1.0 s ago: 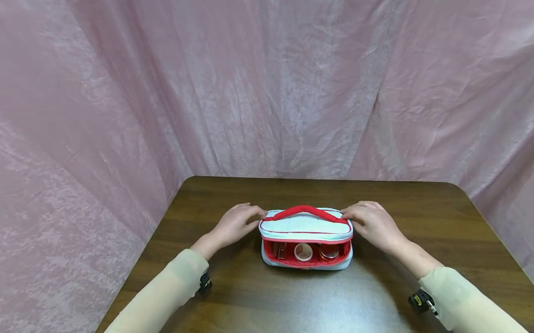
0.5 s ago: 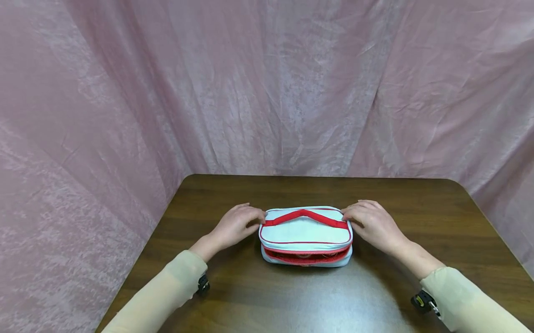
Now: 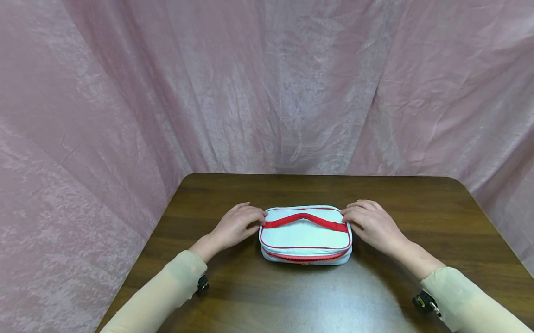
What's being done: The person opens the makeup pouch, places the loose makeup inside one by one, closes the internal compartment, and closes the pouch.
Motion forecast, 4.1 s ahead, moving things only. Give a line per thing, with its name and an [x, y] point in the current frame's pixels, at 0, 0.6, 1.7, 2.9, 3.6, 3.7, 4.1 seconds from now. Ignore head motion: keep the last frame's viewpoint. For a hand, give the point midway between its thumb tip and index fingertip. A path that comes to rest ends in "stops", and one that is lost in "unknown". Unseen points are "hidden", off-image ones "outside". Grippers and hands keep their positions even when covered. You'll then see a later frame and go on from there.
left hand: [260, 225] [260, 227] [270, 206] [304, 215] [307, 218] stops
right hand: [343, 222] [343, 224] [353, 205] [332, 213] [337, 211] stops

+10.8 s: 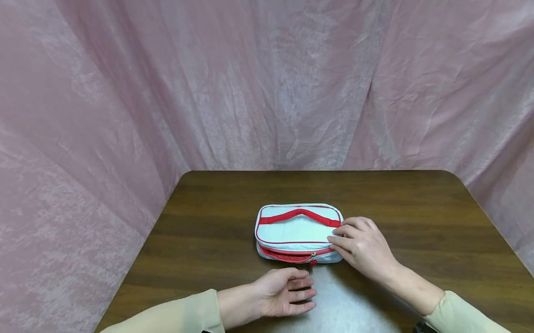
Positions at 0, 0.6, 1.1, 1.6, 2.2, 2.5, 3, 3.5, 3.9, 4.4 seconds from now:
left hand: [305, 272] [313, 259] [308, 259] [303, 255] [303, 259] [304, 255] [298, 255] [289, 254] [287, 253] [279, 252]

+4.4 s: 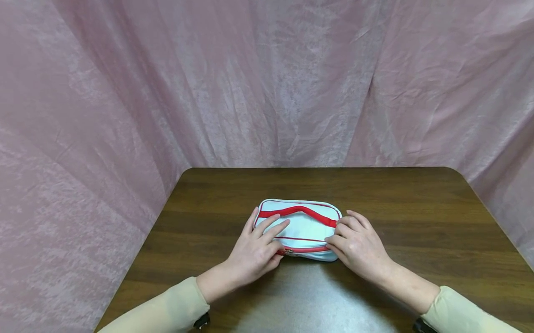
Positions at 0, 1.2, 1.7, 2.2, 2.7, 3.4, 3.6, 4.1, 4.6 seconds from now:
white makeup pouch with red handle and trim: [298, 228] [299, 230] [298, 229] [298, 229] [298, 229] [301, 224] [306, 223] [312, 217] [312, 217]
left hand: [278, 250] [264, 249] [257, 248] [248, 243] [241, 236] [247, 236] [255, 241] [281, 246] [282, 247]
right hand: [323, 241] [325, 243] [324, 241] [325, 241] [325, 242] [335, 229] [342, 219] [346, 198] [310, 232]

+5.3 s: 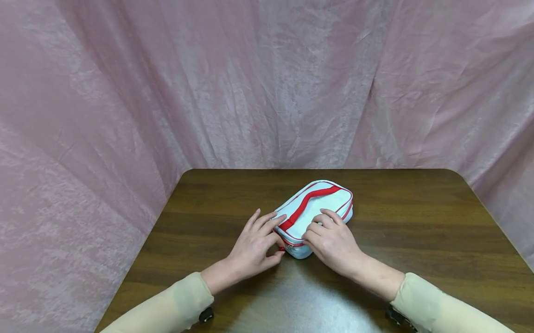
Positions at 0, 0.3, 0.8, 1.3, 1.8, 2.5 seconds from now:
left hand: [278, 247] [273, 245] [269, 241] [265, 237] [261, 227] [264, 216]
right hand: [302, 237] [304, 237] [308, 239] [309, 240] [311, 242] [313, 245]

